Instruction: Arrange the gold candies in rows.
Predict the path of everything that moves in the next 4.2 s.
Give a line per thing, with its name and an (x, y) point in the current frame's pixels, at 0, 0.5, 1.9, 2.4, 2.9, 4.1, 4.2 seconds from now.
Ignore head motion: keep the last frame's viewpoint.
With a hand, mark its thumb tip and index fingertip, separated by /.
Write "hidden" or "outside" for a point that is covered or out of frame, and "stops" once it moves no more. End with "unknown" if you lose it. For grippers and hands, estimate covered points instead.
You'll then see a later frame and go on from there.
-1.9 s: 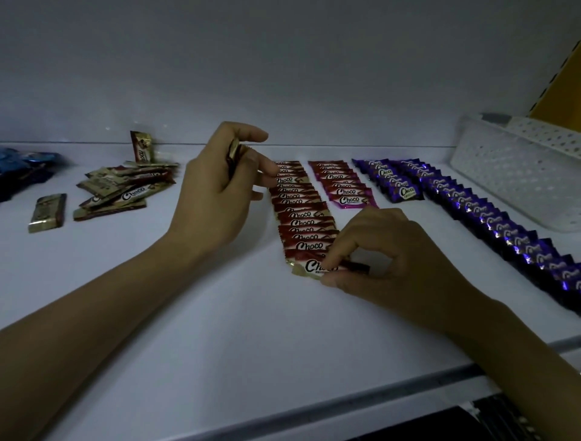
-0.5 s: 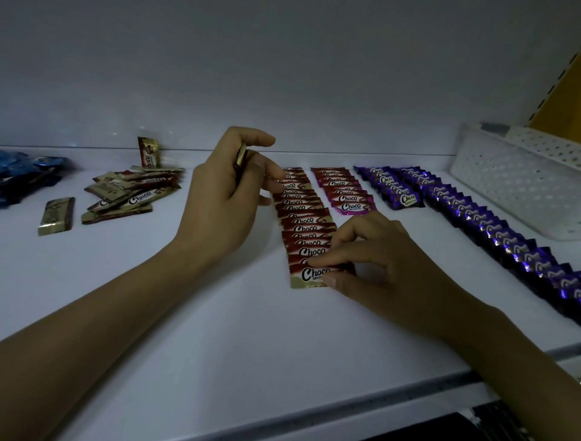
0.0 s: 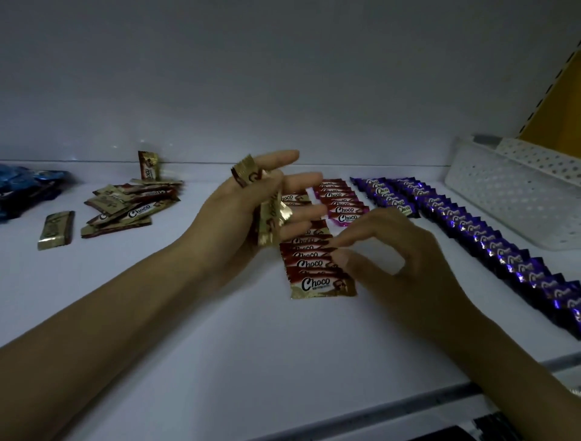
gold Choco candy: (271, 216) (344, 215) (329, 308) (323, 297) (336, 297) stops
gold Choco candy: (248, 173) (310, 216) (225, 178) (230, 180) (317, 251) (362, 213) (340, 247)
left hand: (284, 176)/(303, 157) (348, 235)/(370, 206) (243, 153)/(268, 181) (249, 156)/(274, 182) (319, 186)/(355, 214) (335, 206)/(337, 227) (310, 193)/(317, 204)
right hand: (327, 254)/(335, 243) (327, 227)/(336, 210) (322, 288)/(326, 290) (315, 280)/(322, 279) (330, 248)/(325, 233) (364, 228)/(359, 219) (355, 247)/(343, 242)

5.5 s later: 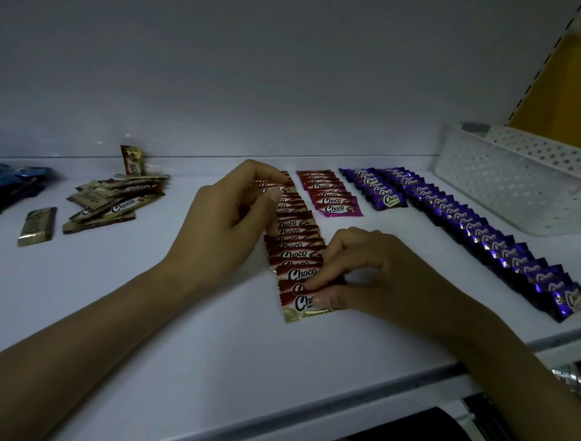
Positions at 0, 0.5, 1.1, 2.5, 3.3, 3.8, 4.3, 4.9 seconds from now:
bunch of gold candies: (117, 200) (117, 200) (117, 200) (117, 197) (114, 212) (125, 219) (117, 210) (72, 190)
left hand: (276, 188)/(287, 181) (248, 176)/(259, 174) (225, 206)/(211, 179) (140, 210)/(80, 160) (134, 212)/(133, 195) (150, 222)/(90, 159) (133, 215)/(121, 195) (78, 181)/(92, 159)
right hand: (314, 300)/(303, 284) (311, 294)/(302, 276) (258, 224)/(258, 185) (126, 167)/(119, 169) (114, 206)/(114, 196) (54, 166)/(65, 170) (137, 212)/(131, 198) (133, 175)/(124, 180)

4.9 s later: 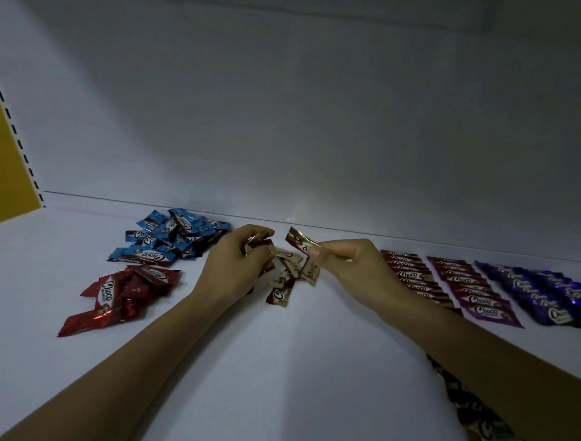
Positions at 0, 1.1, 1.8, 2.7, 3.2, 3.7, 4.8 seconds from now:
bunch of gold candies: (258, 249) (353, 340) (364, 335) (405, 345) hidden hidden (428, 331)
gold Choco candy: (306, 245) outside outside outside stops
gold Choco candy: hidden hidden hidden (467, 352) hidden hidden outside
left hand: (264, 243)/(277, 228) (371, 340)/(400, 326) (386, 339)/(409, 324) (445, 351)/(457, 344) unknown
right hand: (311, 248)/(301, 250) outside (529, 435)/(517, 424) (490, 360)/(496, 325) unknown

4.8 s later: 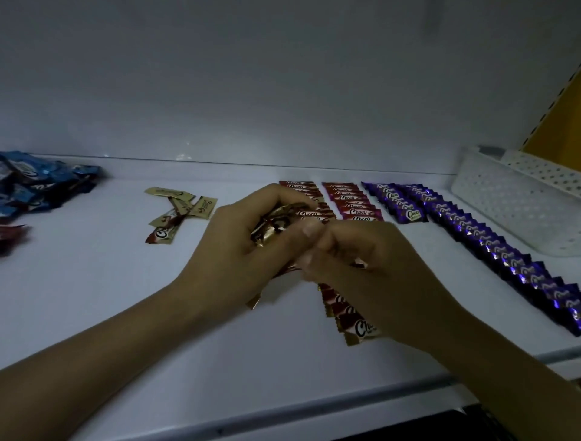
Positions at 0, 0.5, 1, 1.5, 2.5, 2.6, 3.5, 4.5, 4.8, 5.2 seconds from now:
bunch of gold candies: (275, 227) (276, 241) (281, 241) (276, 243) (269, 220) (261, 212) (252, 207) (280, 245) stops
gold Choco candy: hidden (328, 229) (334, 250) (389, 342) (381, 342) stops
gold Choco candy: hidden hidden hidden hidden hidden hidden (306, 230) (375, 316) (399, 363) (389, 356)
left hand: (328, 224)/(325, 208) (319, 235)/(327, 233) (328, 237)/(327, 243) (323, 244)/(322, 235) (304, 223)/(306, 210) (288, 207)/(295, 204) (282, 203)/(282, 210) (316, 252)/(316, 250) stops
right hand: (299, 258)/(301, 272) (344, 225)/(340, 204) (332, 239)/(326, 236) (384, 321)/(389, 336) (379, 320)/(382, 318) (374, 307)/(378, 305) (315, 222)/(321, 239) (386, 315)/(378, 301) (399, 353)/(392, 345) (374, 341)/(391, 355)

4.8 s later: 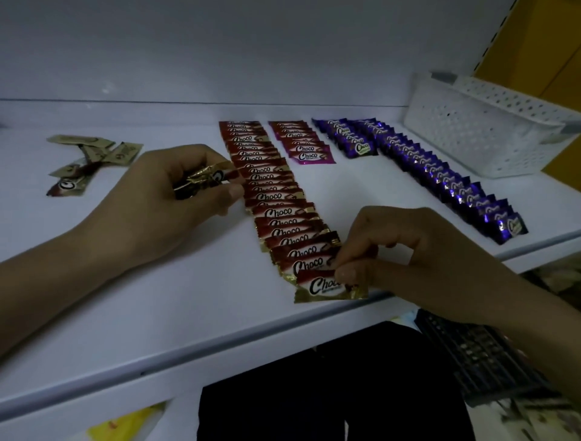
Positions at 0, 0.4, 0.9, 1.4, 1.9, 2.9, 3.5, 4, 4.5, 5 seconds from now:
bunch of gold candies: (203, 180) (203, 181) (201, 179) (172, 166) (31, 101) (101, 98) (106, 103) (95, 96) (99, 93) (93, 93)
gold Choco candy: hidden hidden hidden hidden hidden (128, 102) (187, 129) (167, 123) (177, 121) (155, 101)
left hand: (243, 183)/(245, 184) (241, 184)/(243, 186) (237, 179)/(244, 184) (184, 122)/(212, 151) outside/(53, 73) (121, 105)/(133, 97) (115, 99)/(127, 96) (98, 87)/(119, 92) (98, 84)/(122, 92) (104, 74)/(131, 92)
right hand: (331, 277)/(325, 270) (312, 270)/(324, 279) (316, 260)/(318, 253) (255, 189)/(264, 191) (121, 160)/(115, 122) (137, 110)/(134, 109) (200, 116)/(189, 123) (148, 140)/(169, 127) (144, 135)/(173, 131) (136, 72)/(124, 73)

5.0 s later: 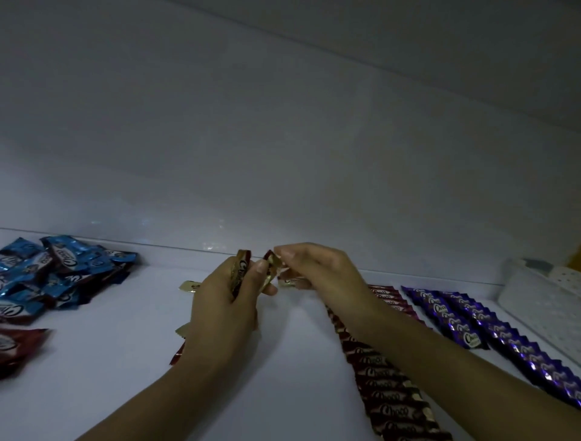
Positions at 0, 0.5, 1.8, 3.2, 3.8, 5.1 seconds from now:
bunch of gold candies: (243, 271) (259, 286) (249, 272) hidden hidden hidden
gold Choco candy: (271, 266) (294, 274) (292, 282) (291, 288) hidden hidden
gold Choco candy: hidden hidden hidden (296, 253) (294, 287) hidden
gold Choco candy: hidden hidden hidden (248, 279) (249, 263) (255, 280)
left hand: (258, 257)/(272, 272) (284, 276)/(286, 298) (261, 269)/(262, 267) (264, 267)/(274, 287) (245, 260)/(266, 264) (223, 253)/(256, 247)
right hand: (280, 255)/(268, 253) (302, 273)/(288, 259) (297, 270)/(289, 267) (293, 258)/(286, 257) (292, 280)/(289, 280) (251, 287)/(256, 305)

